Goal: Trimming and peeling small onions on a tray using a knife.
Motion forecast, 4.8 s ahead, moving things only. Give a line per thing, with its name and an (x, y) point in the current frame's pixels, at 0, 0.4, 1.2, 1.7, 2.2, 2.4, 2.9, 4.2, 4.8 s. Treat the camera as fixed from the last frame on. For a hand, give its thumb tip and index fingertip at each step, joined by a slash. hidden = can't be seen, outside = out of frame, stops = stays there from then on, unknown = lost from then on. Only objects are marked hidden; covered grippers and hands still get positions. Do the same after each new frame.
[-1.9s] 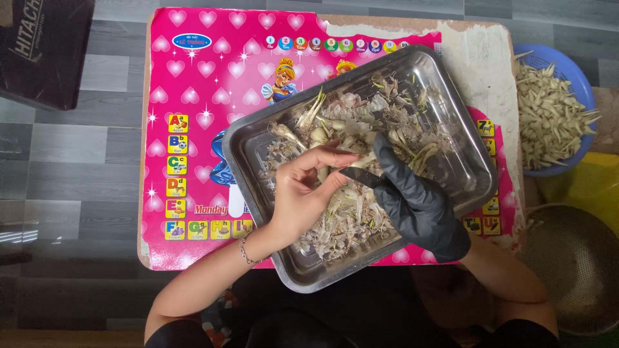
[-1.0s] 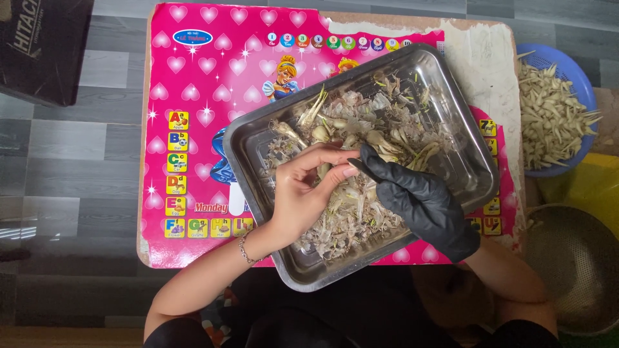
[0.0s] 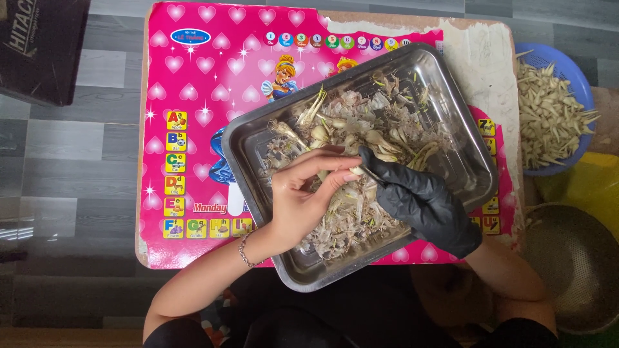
small knife with orange handle: (377, 178) (373, 183) (374, 183) (374, 188) (380, 189) (373, 194) (379, 187) (378, 183) (385, 170)
small white onion with pale stem: (356, 170) (352, 174) (352, 174) (351, 175) (359, 174) (354, 176) (360, 173) (369, 166) (362, 173)
left hand: (358, 173)/(358, 162) (358, 175)/(359, 165) (360, 176)/(359, 161) (365, 187)/(357, 165) (363, 182)/(351, 140) (360, 181)/(350, 141) (364, 181)/(354, 143) (367, 186)/(353, 173) (369, 187)/(356, 177)
right hand: (382, 188)/(368, 163) (384, 201)/(366, 170) (383, 199)/(369, 172) (384, 204)/(369, 179) (390, 205)/(374, 170) (382, 205)/(370, 180) (387, 197)/(374, 165) (374, 194)/(377, 150) (392, 189)/(383, 159)

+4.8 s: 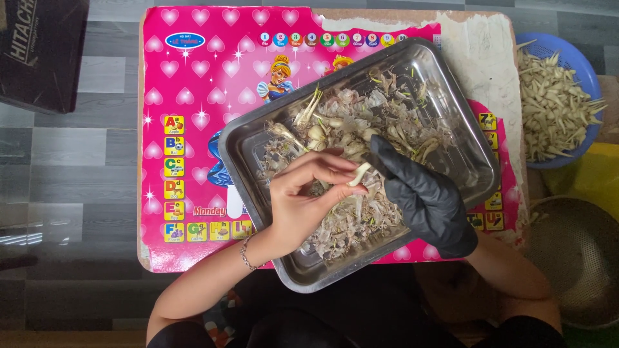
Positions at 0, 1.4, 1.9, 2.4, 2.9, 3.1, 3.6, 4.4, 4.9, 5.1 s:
small knife with orange handle: (383, 170) (376, 182) (379, 176) (373, 187) (380, 179) (373, 185) (378, 179) (377, 180) (380, 168) (376, 175)
small white onion with pale stem: (359, 174) (366, 165) (363, 168) (363, 167) (365, 167) (365, 165) (367, 164) (364, 162) (358, 169) (363, 164)
left hand: (366, 188)/(353, 178) (358, 186)/(345, 173) (358, 188)/(343, 177) (354, 189)/(341, 179) (356, 188)/(344, 181) (361, 181)/(348, 174) (360, 187)/(349, 183) (358, 179)/(339, 153) (366, 180)/(352, 153) (368, 177)/(357, 160)
right hand: (391, 189)/(381, 159) (381, 195)/(380, 151) (392, 185)/(379, 150) (379, 197)/(373, 143) (396, 181)/(375, 146) (382, 199)/(376, 151) (392, 186)/(375, 146) (380, 192)/(380, 148) (383, 185)/(380, 145) (379, 187)/(382, 146)

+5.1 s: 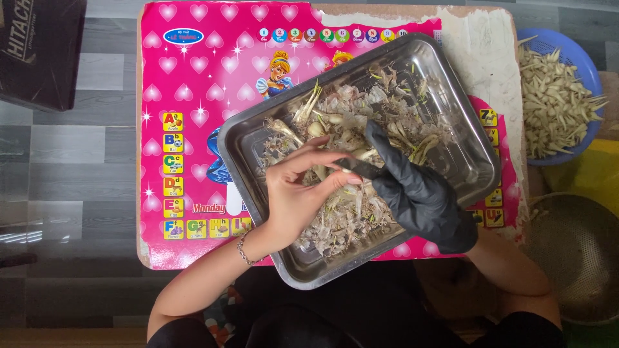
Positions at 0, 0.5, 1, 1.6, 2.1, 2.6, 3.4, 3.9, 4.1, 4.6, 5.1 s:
small knife with orange handle: (372, 172) (373, 166) (371, 161) (381, 152) (377, 158) (375, 161) (374, 166) (375, 164) (396, 143) (412, 160) (596, 95)
small white onion with pale stem: (359, 160) (352, 164) (356, 165) (360, 161) (359, 164) (357, 164) (355, 165) (356, 166) (354, 154) (355, 151) (536, 89)
left hand: (365, 174)/(353, 157) (357, 175)/(349, 161) (358, 181)/(353, 167) (365, 182)/(352, 168) (366, 177)/(352, 167) (359, 183)/(350, 174) (355, 183)/(346, 179) (358, 183)/(346, 181) (347, 167)/(334, 158) (341, 153)/(336, 145) (362, 169)/(355, 133)
right hand: (376, 184)/(378, 142) (369, 171)/(369, 142) (370, 170)/(368, 142) (399, 167)/(382, 132) (389, 177)/(373, 146) (392, 176)/(372, 145) (390, 180)/(371, 139) (388, 180)/(375, 147) (396, 166)/(391, 131) (385, 173)/(388, 135) (554, 103)/(561, 96)

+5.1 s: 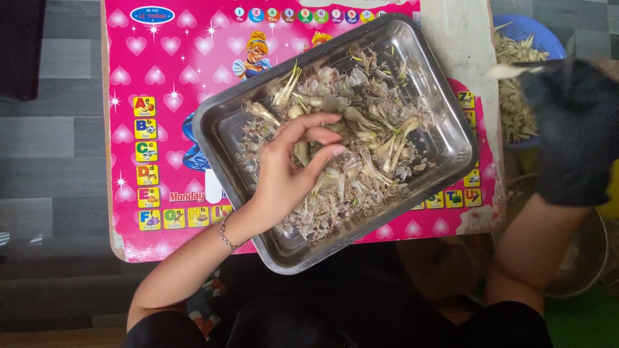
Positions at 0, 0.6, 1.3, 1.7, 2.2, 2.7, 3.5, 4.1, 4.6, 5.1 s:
small knife with orange handle: (569, 75) (577, 73) (376, 128) (391, 119) (384, 149) (394, 135) (418, 120) (385, 136) (352, 144) (347, 138)
small onion with long green sprout: (285, 92) (285, 92) (285, 90) (299, 103) (338, 153) (338, 139) (305, 113) (300, 110) (306, 122) (310, 124)
slender small onion with green tip: hidden hidden (287, 88) (301, 102) (341, 150) (347, 143) (353, 117) (337, 141) hidden hidden
left hand: (344, 153)/(335, 115) (320, 134)/(322, 103) (281, 108)/(271, 93) (302, 124)/(294, 115) (335, 166)/(332, 161) (330, 150)/(335, 150) (299, 111)/(298, 105) (297, 110)/(293, 86) (314, 130)/(308, 94) (329, 140)/(312, 85)
right hand: (530, 85)/(536, 77) (557, 79)/(555, 81) (364, 137)/(334, 127) (377, 124)/(351, 120) (353, 153)/(354, 138) (360, 141)/(367, 126) (378, 127)/(388, 113) (354, 135)/(354, 130) (354, 158)/(332, 121) (356, 154)/(332, 121)

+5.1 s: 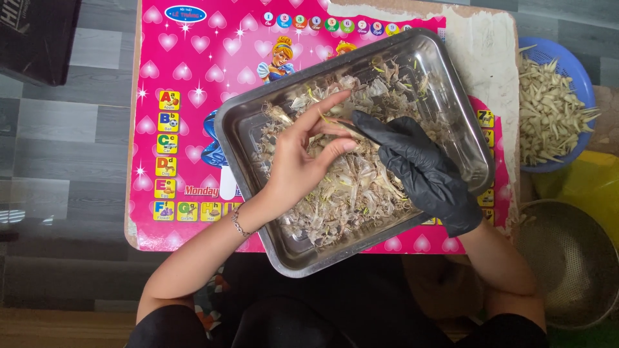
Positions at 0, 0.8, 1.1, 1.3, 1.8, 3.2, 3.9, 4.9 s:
small knife with orange handle: (375, 141) (384, 135) (399, 149) (403, 156) (417, 146) (410, 124) (413, 128) (380, 151)
small onion with long green sprout: (340, 126) (336, 125) (347, 136) (357, 149) (370, 140) (368, 122) (370, 125) (374, 123)
left hand: (358, 142)/(347, 88) (351, 134)/(344, 99) (361, 143)/(359, 108) (364, 154)/(370, 135) (353, 142)/(361, 135) (347, 135)/(358, 119) (350, 138)/(359, 120) (357, 154)/(365, 153)
right hand: (382, 157)/(363, 123) (395, 147)/(377, 127) (383, 162)/(374, 129) (379, 166)/(387, 143) (388, 148)/(382, 126) (405, 138)/(406, 86) (407, 142)/(412, 89) (378, 158)/(389, 100)

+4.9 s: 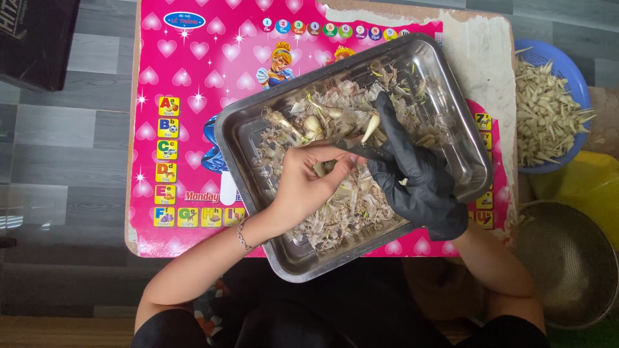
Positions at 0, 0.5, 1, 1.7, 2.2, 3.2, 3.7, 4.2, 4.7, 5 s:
small knife with orange handle: (377, 157) (385, 143) (384, 148) (386, 148) (371, 159) (377, 151) (377, 149) (372, 152) (379, 148) (382, 148)
small onion with long green sprout: (370, 130) (371, 132) (375, 133) (377, 133) (368, 142) (360, 150) (360, 149) (361, 145) (355, 153) (352, 149)
left hand: (354, 160)/(362, 159) (356, 168)/(363, 142) (353, 169)/(364, 146) (353, 165)/(361, 147) (351, 166)/(362, 143) (355, 161)/(361, 154) (352, 163)/(357, 154) (355, 158)/(361, 155) (361, 157)/(364, 144) (357, 155)/(364, 144)
right hand: (375, 164)/(385, 107) (384, 153)/(385, 107) (374, 157)/(388, 106) (387, 163)/(388, 106) (370, 172)/(374, 113) (382, 152)/(383, 112) (386, 153)/(384, 114) (370, 157)/(376, 119) (390, 169)/(371, 137) (390, 163)/(366, 137)

